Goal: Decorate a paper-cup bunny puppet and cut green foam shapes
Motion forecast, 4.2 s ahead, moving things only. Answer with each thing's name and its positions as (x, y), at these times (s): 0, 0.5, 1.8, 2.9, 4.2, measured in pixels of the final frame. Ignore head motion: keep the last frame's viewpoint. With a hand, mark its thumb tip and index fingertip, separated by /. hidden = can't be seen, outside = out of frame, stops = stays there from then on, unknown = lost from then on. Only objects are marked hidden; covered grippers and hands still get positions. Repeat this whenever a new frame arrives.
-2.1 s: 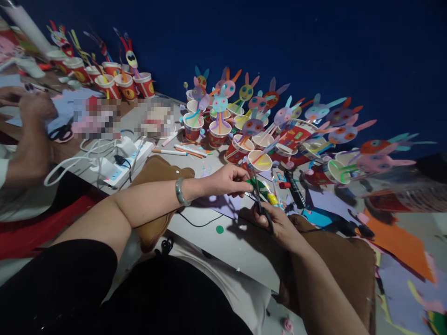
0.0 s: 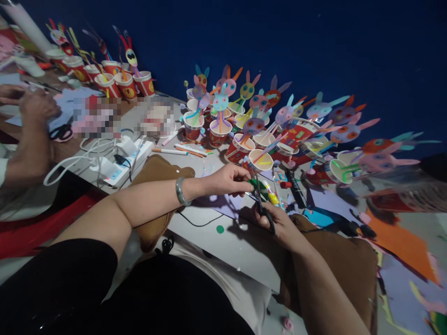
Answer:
black-handled scissors: (259, 198) (259, 198) (259, 199) (277, 196) (272, 196)
small green foam circle: (253, 184) (254, 184) (253, 185) (276, 179) (268, 182)
left hand: (255, 189)/(248, 189) (256, 189)/(247, 190) (255, 189)/(248, 190) (284, 185)/(263, 186) (269, 185)/(258, 187)
right hand: (258, 217)/(260, 221) (258, 217)/(260, 221) (257, 217)/(257, 219) (278, 211)/(270, 216) (271, 214)/(269, 217)

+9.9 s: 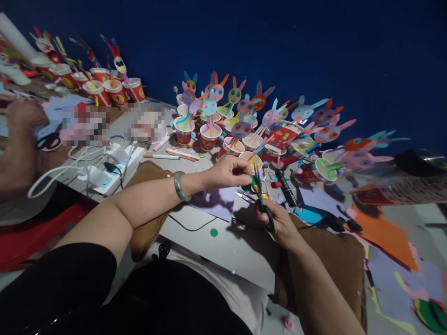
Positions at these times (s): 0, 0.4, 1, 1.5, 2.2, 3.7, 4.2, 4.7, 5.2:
black-handled scissors: (260, 195) (260, 195) (261, 197) (260, 196) (260, 196) (284, 189) (287, 204) (281, 223) (272, 203)
small green foam circle: (254, 180) (254, 179) (256, 183) (255, 181) (254, 178) (255, 177) (256, 194) (255, 194) (256, 189)
green foam scrap: hidden hidden hidden hidden hidden (252, 184) (256, 204) (265, 243) (265, 243)
left hand: (253, 180)/(245, 181) (252, 179)/(245, 180) (260, 188)/(244, 185) (258, 186)/(244, 184) (254, 179)/(246, 180) (262, 180)/(249, 179) (265, 196)/(251, 195) (255, 194)/(251, 195) (256, 190)/(250, 189)
right hand: (259, 214)/(261, 217) (259, 214)/(259, 217) (258, 214)/(258, 218) (259, 214)/(259, 217) (260, 214)/(259, 218) (268, 199)/(271, 210) (259, 202)/(270, 205) (274, 237)/(291, 233) (263, 216)/(273, 219)

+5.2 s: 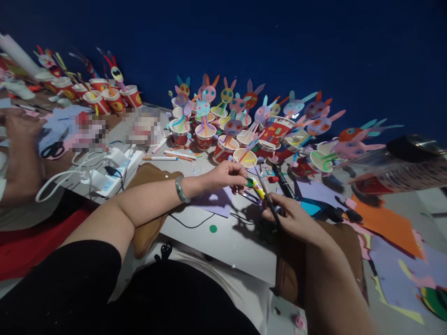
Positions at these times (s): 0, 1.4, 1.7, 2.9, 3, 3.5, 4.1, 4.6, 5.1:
black-handled scissors: (267, 196) (260, 199) (271, 195) (304, 189) (300, 186) (295, 189) (291, 191) (290, 188) (289, 185)
small green foam circle: (250, 183) (249, 184) (249, 183) (213, 230) stops
brown cushion: (153, 205) (153, 205) (153, 205) (153, 205) (153, 205) (153, 205) (143, 207) (142, 202) (134, 201)
left hand: (250, 183)/(244, 183) (248, 184)/(242, 183) (248, 183)/(242, 183) (208, 230)/(206, 229) (208, 230)/(205, 229) (206, 229)/(199, 226) (157, 211)/(160, 182) (144, 203)/(150, 176) (129, 197)/(142, 170)
right hand: (259, 209)/(270, 212) (262, 213)/(270, 220) (272, 208)/(274, 217) (285, 182)/(284, 190) (286, 184)/(286, 191) (279, 185)/(285, 194) (278, 185)/(285, 194) (275, 185)/(282, 193) (271, 185)/(278, 193)

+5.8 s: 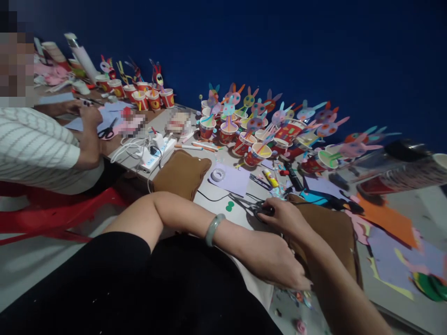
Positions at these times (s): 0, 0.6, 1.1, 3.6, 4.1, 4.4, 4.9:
black-handled scissors: (254, 207) (251, 213) (251, 213) (251, 213) (254, 208) (253, 208) (262, 213)
left hand: (292, 277)/(284, 286) outside (323, 310)/(312, 308) (251, 225)/(244, 224) (232, 206)/(236, 201) (235, 200)/(236, 202) (231, 199)/(233, 200)

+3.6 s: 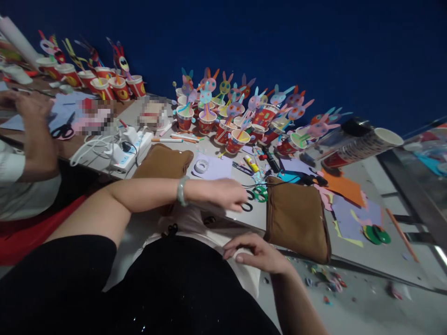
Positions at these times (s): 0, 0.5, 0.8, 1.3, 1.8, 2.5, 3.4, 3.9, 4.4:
black-handled scissors: (247, 202) (240, 195) (239, 194) (248, 198) (253, 201) (262, 179) (252, 151) (271, 140) (266, 146)
small green foam circle: hidden hidden hidden hidden (217, 191) (219, 191) (219, 192) (256, 159) (255, 157)
left hand: (239, 212)/(232, 211) (219, 196)/(222, 190) (221, 189)/(222, 191) (217, 189)/(219, 190) (215, 189)/(217, 189) (218, 189)/(220, 191) (217, 189)/(220, 192) (254, 161)/(255, 158) (256, 156)/(252, 154)

